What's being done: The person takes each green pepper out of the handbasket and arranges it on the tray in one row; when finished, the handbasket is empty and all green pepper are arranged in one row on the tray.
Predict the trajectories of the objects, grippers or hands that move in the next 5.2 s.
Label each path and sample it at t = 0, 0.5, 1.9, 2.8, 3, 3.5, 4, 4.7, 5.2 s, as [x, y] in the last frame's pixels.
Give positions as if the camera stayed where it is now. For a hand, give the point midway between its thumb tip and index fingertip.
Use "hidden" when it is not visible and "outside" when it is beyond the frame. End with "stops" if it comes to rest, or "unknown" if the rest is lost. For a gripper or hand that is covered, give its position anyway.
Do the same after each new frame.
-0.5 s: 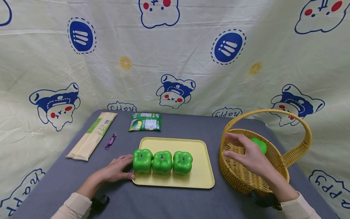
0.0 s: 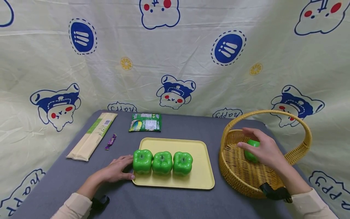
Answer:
green bell pepper: [254, 151] [254, 151] [254, 151] [250, 152] [248, 153] [246, 153] [246, 153] [247, 147] [247, 147]
right hand: [245, 136] [250, 133] [256, 144] [247, 145] [242, 145] [243, 146] [243, 148] [247, 141] [249, 140]

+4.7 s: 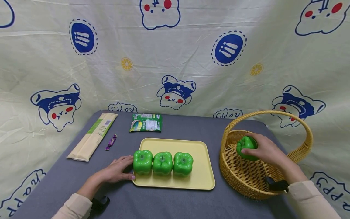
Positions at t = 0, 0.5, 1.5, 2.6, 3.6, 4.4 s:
green bell pepper: [248, 148] [247, 148] [231, 151] [206, 162] [203, 166] [203, 166]
right hand: [248, 141] [250, 141] [239, 149] [212, 158] [209, 162] [208, 162]

